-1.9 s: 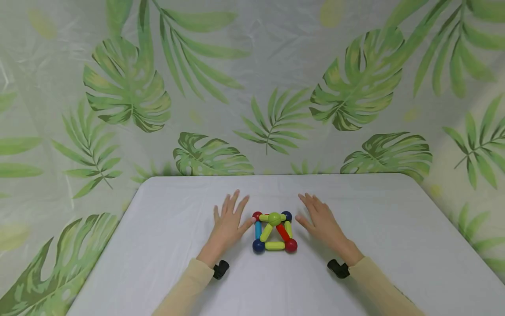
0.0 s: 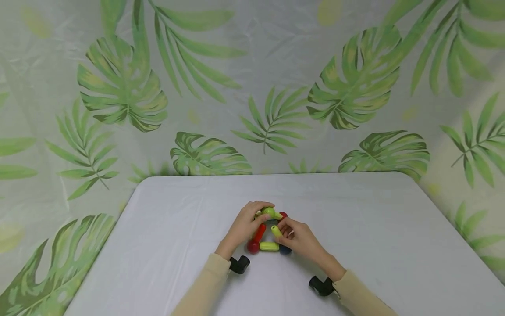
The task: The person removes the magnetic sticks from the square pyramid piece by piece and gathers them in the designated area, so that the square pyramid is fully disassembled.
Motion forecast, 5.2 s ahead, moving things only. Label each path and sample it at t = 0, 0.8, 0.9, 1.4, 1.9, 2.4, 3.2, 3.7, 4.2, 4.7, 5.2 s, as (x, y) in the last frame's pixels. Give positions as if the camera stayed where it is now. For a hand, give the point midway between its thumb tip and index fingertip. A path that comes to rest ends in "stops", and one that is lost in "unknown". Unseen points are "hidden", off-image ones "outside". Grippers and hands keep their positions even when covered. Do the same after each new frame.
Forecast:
green magnetic ball: (268, 212) (273, 216) (272, 217) (275, 219) (275, 217) (254, 194) stops
red magnetic ball: (253, 247) hidden hidden hidden hidden (255, 220) stops
red magnetic ball: (282, 216) (287, 244) (284, 247) (288, 251) stops
dark blue magnetic ball: (285, 249) (254, 249) stops
red magnetic stick: (260, 233) (262, 225) (262, 224) (263, 219) (263, 219) (263, 219) (263, 219) (262, 217) (243, 205) (218, 196) (218, 195)
yellow-green magnetic stick: (277, 232) (259, 237) stops
yellow-green magnetic stick: (277, 216) (279, 228) (278, 229) (282, 239) stops
yellow-green magnetic stick: (269, 247) hidden hidden hidden hidden (255, 233) stops
left hand: (277, 211) (280, 216) (280, 216) (282, 218) (282, 215) (259, 194) (257, 188) (268, 217) (250, 205) (223, 195) (243, 205)
right hand: (280, 234) (282, 230) (281, 231) (286, 232) (283, 222) (286, 218) stops

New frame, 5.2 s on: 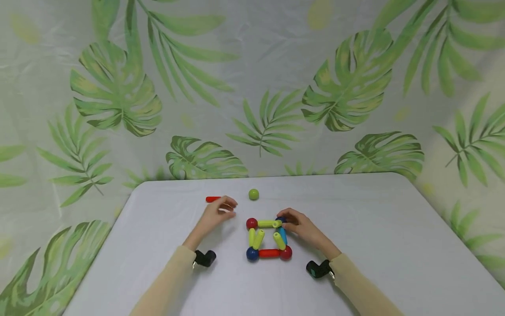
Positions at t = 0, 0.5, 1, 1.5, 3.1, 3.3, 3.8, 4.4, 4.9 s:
yellow-green magnetic stick: (259, 240) (260, 239) (238, 219) (214, 206) stops
yellow-green magnetic stick: (277, 224) (277, 224) (277, 224) (277, 224) (218, 211) (210, 208) stops
yellow-green magnetic stick: (279, 241) (279, 241) (279, 241) (279, 241) (279, 241) (279, 241) (279, 241) (268, 235) (212, 214)
left hand: (239, 208) (266, 237) (244, 218) (216, 204) (218, 211) (209, 208) unknown

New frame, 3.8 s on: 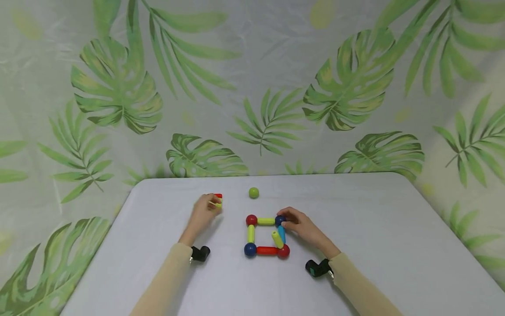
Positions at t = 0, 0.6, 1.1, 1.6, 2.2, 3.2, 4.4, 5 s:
red magnetic ball: (251, 220) (251, 220) (251, 220) (251, 220) (251, 222) (243, 195) stops
yellow-green magnetic stick: (278, 239) (269, 234) (212, 213) stops
yellow-green magnetic stick: (266, 221) (266, 221) (266, 221) (266, 221) (266, 221) (266, 221) (215, 216) (213, 214)

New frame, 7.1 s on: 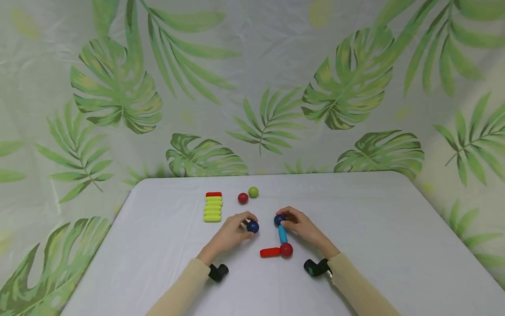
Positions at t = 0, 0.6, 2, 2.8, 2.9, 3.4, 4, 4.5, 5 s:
red magnetic ball: (286, 250) (286, 250) (286, 250) (267, 251) (260, 245) (256, 234) (243, 207) (246, 210) (246, 210)
dark blue magnetic ball: (252, 226) (255, 203) stops
dark blue magnetic ball: (279, 220) (280, 220) (279, 220) (283, 226) (288, 229) (287, 234) stops
red magnetic stick: (270, 253) (270, 253) (227, 230) (213, 224) stops
light blue magnetic stick: (282, 234) (282, 234) (282, 234) (276, 239) (274, 238) (272, 238) (272, 238) (272, 238) (262, 238)
left hand: (260, 227) (260, 201) (234, 230) (227, 223) (245, 231) (265, 236) (249, 205) (276, 235) (269, 237)
right hand: (282, 217) (282, 217) (282, 218) (285, 222) (287, 225) (287, 231) stops

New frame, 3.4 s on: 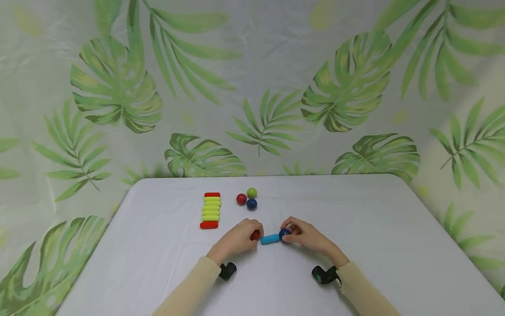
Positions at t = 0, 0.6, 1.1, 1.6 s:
red magnetic ball: (255, 234) (242, 208) (245, 210) (245, 210)
left hand: (263, 237) (248, 206) (274, 236) (267, 238)

